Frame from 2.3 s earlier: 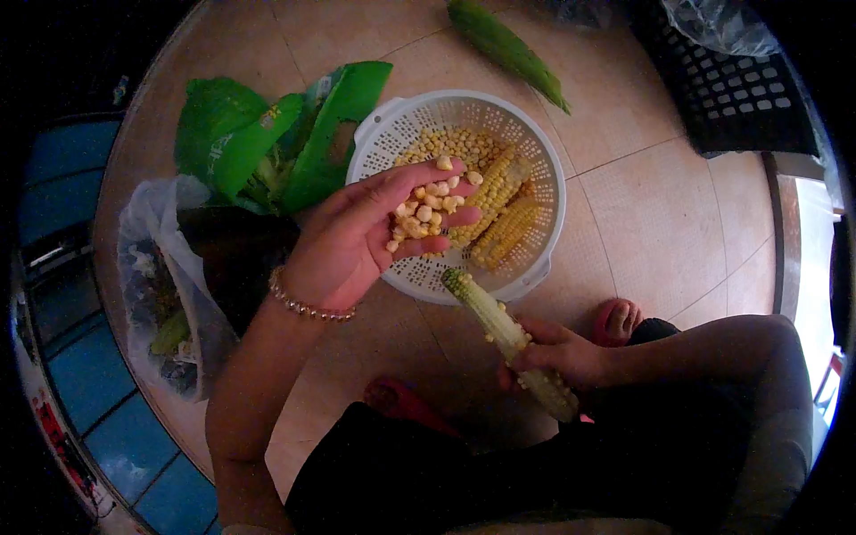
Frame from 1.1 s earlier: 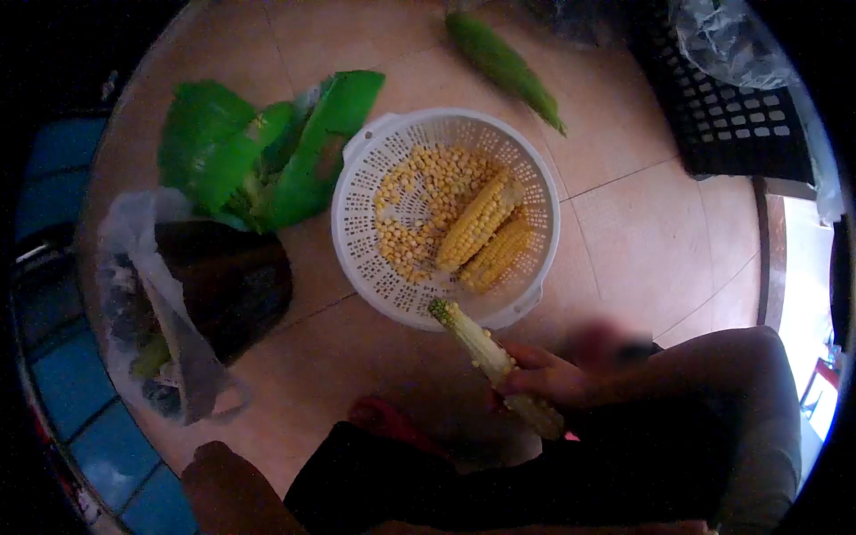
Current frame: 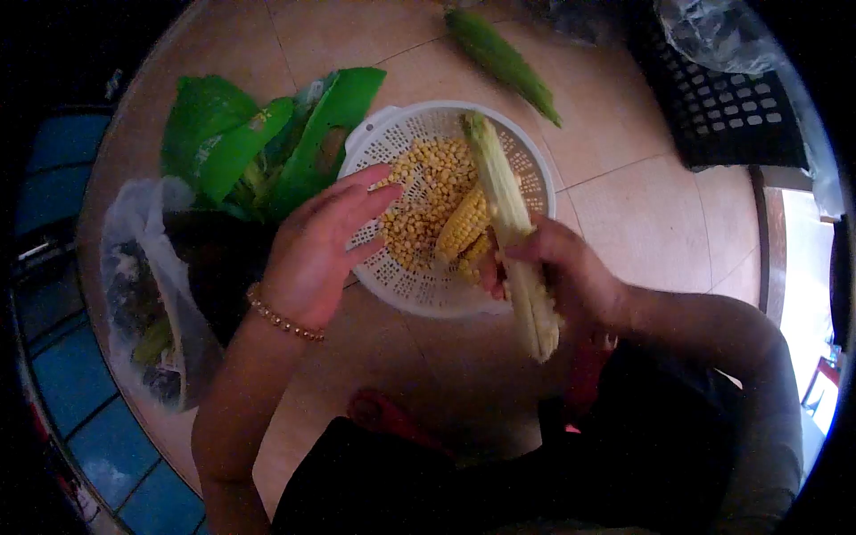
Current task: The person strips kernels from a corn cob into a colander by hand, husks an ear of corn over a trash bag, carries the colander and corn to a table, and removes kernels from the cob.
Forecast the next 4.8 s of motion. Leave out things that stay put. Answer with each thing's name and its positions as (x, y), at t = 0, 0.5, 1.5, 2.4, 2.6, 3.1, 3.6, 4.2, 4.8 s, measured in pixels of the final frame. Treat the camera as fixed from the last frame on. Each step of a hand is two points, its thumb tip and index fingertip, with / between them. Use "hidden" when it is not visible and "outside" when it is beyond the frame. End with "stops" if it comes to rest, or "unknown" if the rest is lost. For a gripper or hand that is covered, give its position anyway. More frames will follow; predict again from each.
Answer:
mostly stripped pale corn cob: (514, 234) (478, 176) (492, 239) (477, 226) (477, 228) (480, 211) (471, 230) (486, 223) (471, 216)
left hand: (356, 187)/(380, 171) (490, 251)/(489, 250) (489, 275)/(482, 283) (475, 271)/(472, 265) (469, 271)/(471, 270) (432, 236)/(455, 252) (469, 273)/(466, 271) (457, 271)/(463, 268) (458, 229)/(458, 246)
right hand: (514, 250)/(491, 250) (476, 123)/(432, 162) (472, 230)/(480, 229) (458, 229)/(470, 221) (457, 224)/(466, 223) (463, 191)/(460, 196) (454, 237)/(469, 229) (476, 203)/(470, 210) (470, 204)/(455, 220)

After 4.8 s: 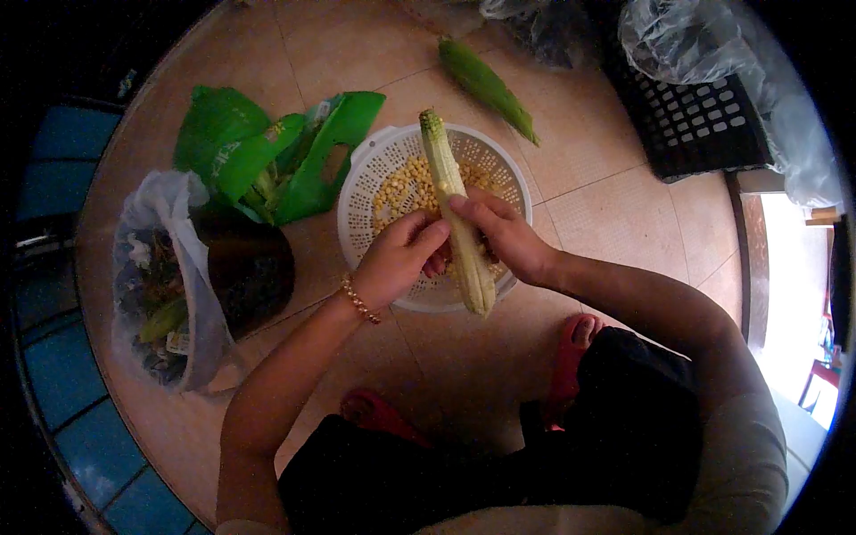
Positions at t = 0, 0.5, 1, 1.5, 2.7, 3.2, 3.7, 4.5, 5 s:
mostly stripped pale corn cob: (457, 213) (439, 221) (437, 222) (445, 200) (444, 217) (444, 218) (444, 213) (434, 231) (437, 208)
left hand: (447, 223)/(447, 240) (425, 220)/(431, 236) (430, 220)/(441, 230) (430, 212)/(438, 216) (434, 232)/(447, 232) (413, 202)/(426, 211) (412, 203)/(426, 217) (411, 218)/(424, 223) (422, 205)/(432, 205)
right hand: (456, 200)/(444, 217) (445, 252)/(442, 233) (457, 243)/(451, 225) (468, 214)/(448, 212) (465, 205)/(447, 239) (459, 228)/(446, 237) (453, 247)/(460, 216) (468, 271)/(465, 228) (468, 252)/(467, 202)

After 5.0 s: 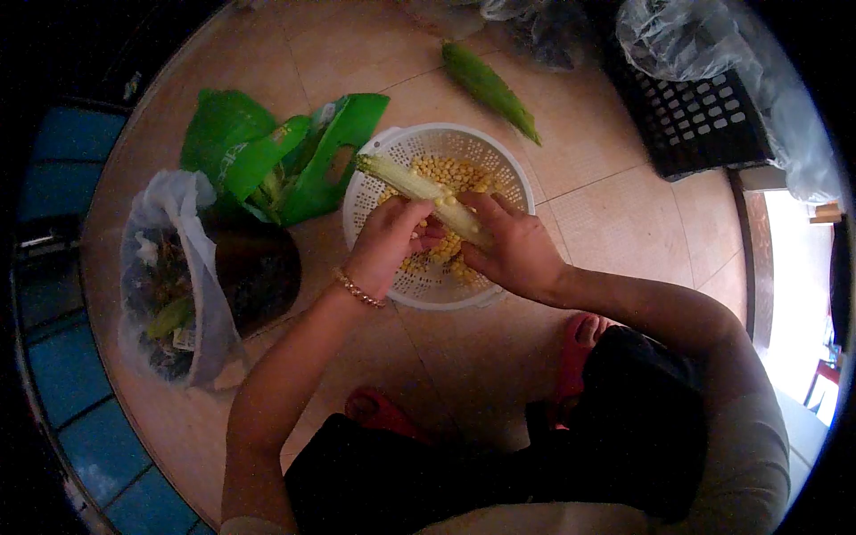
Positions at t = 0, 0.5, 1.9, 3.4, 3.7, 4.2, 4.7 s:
left hand: (426, 203)/(436, 203) (422, 202)/(429, 202) (427, 219)/(434, 219) (434, 236)/(437, 228) (444, 226)/(445, 209) (445, 223)/(443, 199) (421, 225)/(426, 199)
right hand: (471, 248)/(470, 200) (463, 256)/(464, 209) (467, 249)/(471, 203) (454, 256)/(441, 220) (462, 252)/(453, 195) (459, 208)/(450, 203) (462, 197)/(445, 220)

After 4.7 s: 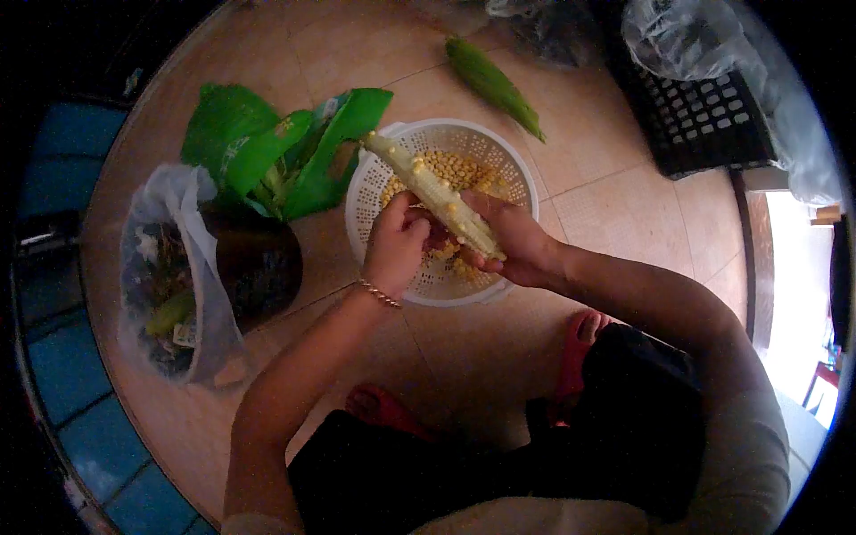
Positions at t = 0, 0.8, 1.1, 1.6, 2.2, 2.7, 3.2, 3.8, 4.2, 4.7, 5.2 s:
left hand: (426, 221)/(431, 194) (466, 232)/(436, 192) (439, 229)/(423, 189) (465, 228)/(446, 198) (464, 234)/(446, 204) (445, 219)/(450, 209) (451, 221)/(450, 219) (468, 224)/(462, 222) (457, 231)/(457, 224) (437, 218)/(449, 219) (428, 212)/(445, 229)
right hand: (468, 193)/(451, 216) (472, 189)/(454, 210) (466, 191)/(448, 218) (466, 188)/(449, 211) (462, 196)/(448, 210) (478, 189)/(466, 208) (459, 209)/(454, 217) (475, 185)/(459, 200) (457, 200)/(445, 200) (467, 187)/(452, 208) (455, 211)/(446, 199)

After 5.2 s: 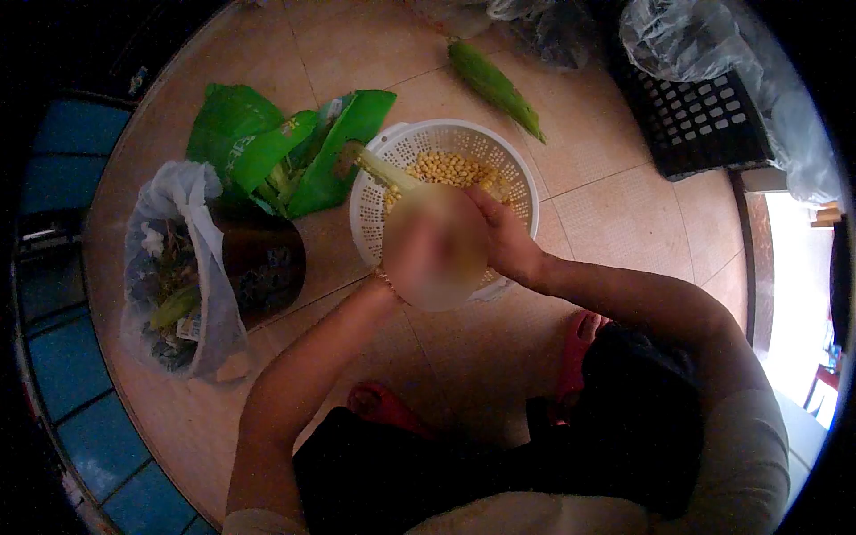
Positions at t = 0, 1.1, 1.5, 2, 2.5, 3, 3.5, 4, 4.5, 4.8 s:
mostly stripped pale corn cob: (423, 197) (424, 200) (427, 203) (442, 180) (440, 196) (438, 204) (436, 204) (444, 198) (439, 211) (442, 205)
left hand: (430, 209)/(447, 226) (432, 221)/(435, 219) (430, 211)/(439, 213) (449, 218)/(439, 206) (439, 201)/(431, 202) (423, 211)/(425, 213) (434, 207)/(436, 217) (432, 197)/(439, 217) (430, 209)/(435, 216) (424, 212)/(436, 210)
right hand: (456, 208)/(448, 197) (467, 204)/(455, 218) (460, 218)/(448, 213) (455, 203)/(445, 207) (459, 226)/(455, 219) (459, 234)/(467, 220) (463, 236)/(477, 210) (467, 233)/(480, 215) (464, 245)/(474, 227) (460, 241)/(473, 217)

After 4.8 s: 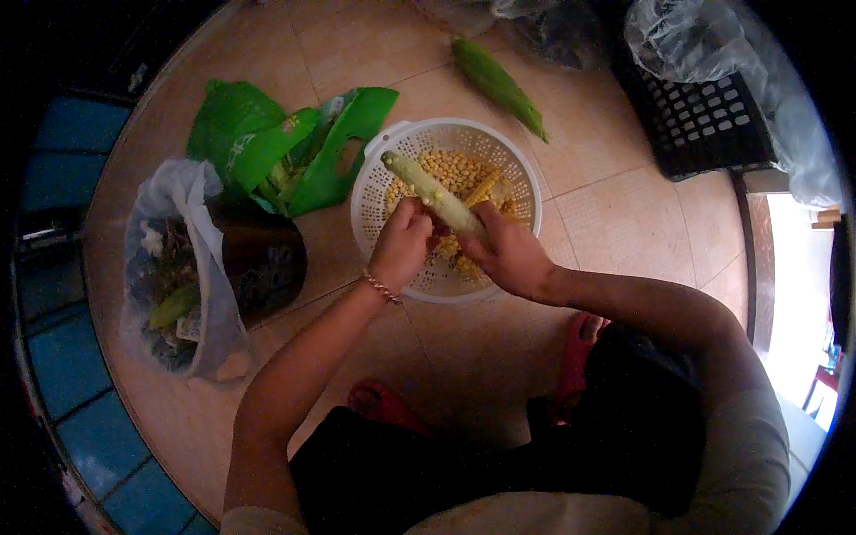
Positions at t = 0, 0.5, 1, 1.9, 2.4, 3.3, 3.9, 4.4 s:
mostly stripped pale corn cob: (444, 205) (440, 211) (448, 207) (448, 218) (455, 228) (467, 234) (475, 245) (479, 237)
left hand: (426, 211)/(438, 209) (432, 200)/(433, 219) (419, 185)/(430, 196) (404, 188)/(415, 187) (403, 202)/(413, 213) (423, 189)/(432, 201) (435, 213)/(439, 218) (431, 206)/(443, 211)
right hand: (462, 241)/(476, 217) (466, 248)/(477, 220) (467, 239)/(475, 224) (468, 250)/(471, 238) (473, 260)/(488, 230) (473, 262)/(478, 228) (464, 254)/(480, 232) (469, 248)/(486, 226)

